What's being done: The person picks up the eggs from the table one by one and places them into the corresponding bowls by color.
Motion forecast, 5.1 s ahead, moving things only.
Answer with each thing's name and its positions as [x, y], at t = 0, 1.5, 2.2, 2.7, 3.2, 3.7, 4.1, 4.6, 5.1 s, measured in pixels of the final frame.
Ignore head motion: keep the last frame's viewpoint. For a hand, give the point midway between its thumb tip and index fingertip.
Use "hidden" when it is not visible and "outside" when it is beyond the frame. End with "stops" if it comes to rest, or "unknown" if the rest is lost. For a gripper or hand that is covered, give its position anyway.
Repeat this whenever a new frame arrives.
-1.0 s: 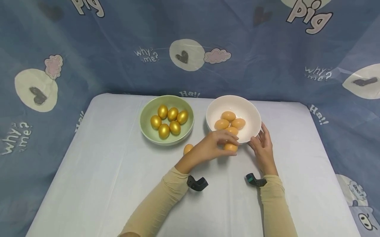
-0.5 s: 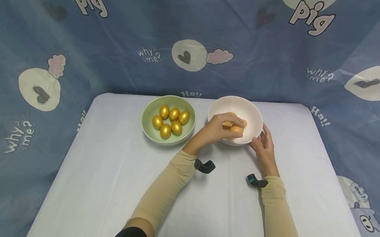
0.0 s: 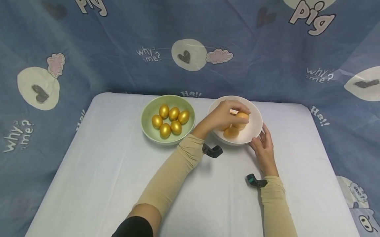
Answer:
brown egg: [191, 152] [191, 152] [191, 152] [191, 152] [191, 152] [189, 153] [188, 154] [187, 160] [188, 162]
left hand: [243, 117] [242, 114] [243, 115] [243, 112] [225, 126] [205, 145] [191, 155] [187, 160] [189, 162]

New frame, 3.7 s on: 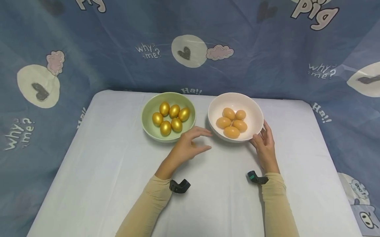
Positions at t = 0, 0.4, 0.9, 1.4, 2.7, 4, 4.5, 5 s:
brown egg: [190, 152] [188, 152] [187, 158] [189, 159] [212, 130] [241, 103] [245, 106] [245, 111]
left hand: [205, 142] [192, 153] [188, 157] [190, 160] [213, 132] [240, 104] [243, 110] [241, 112]

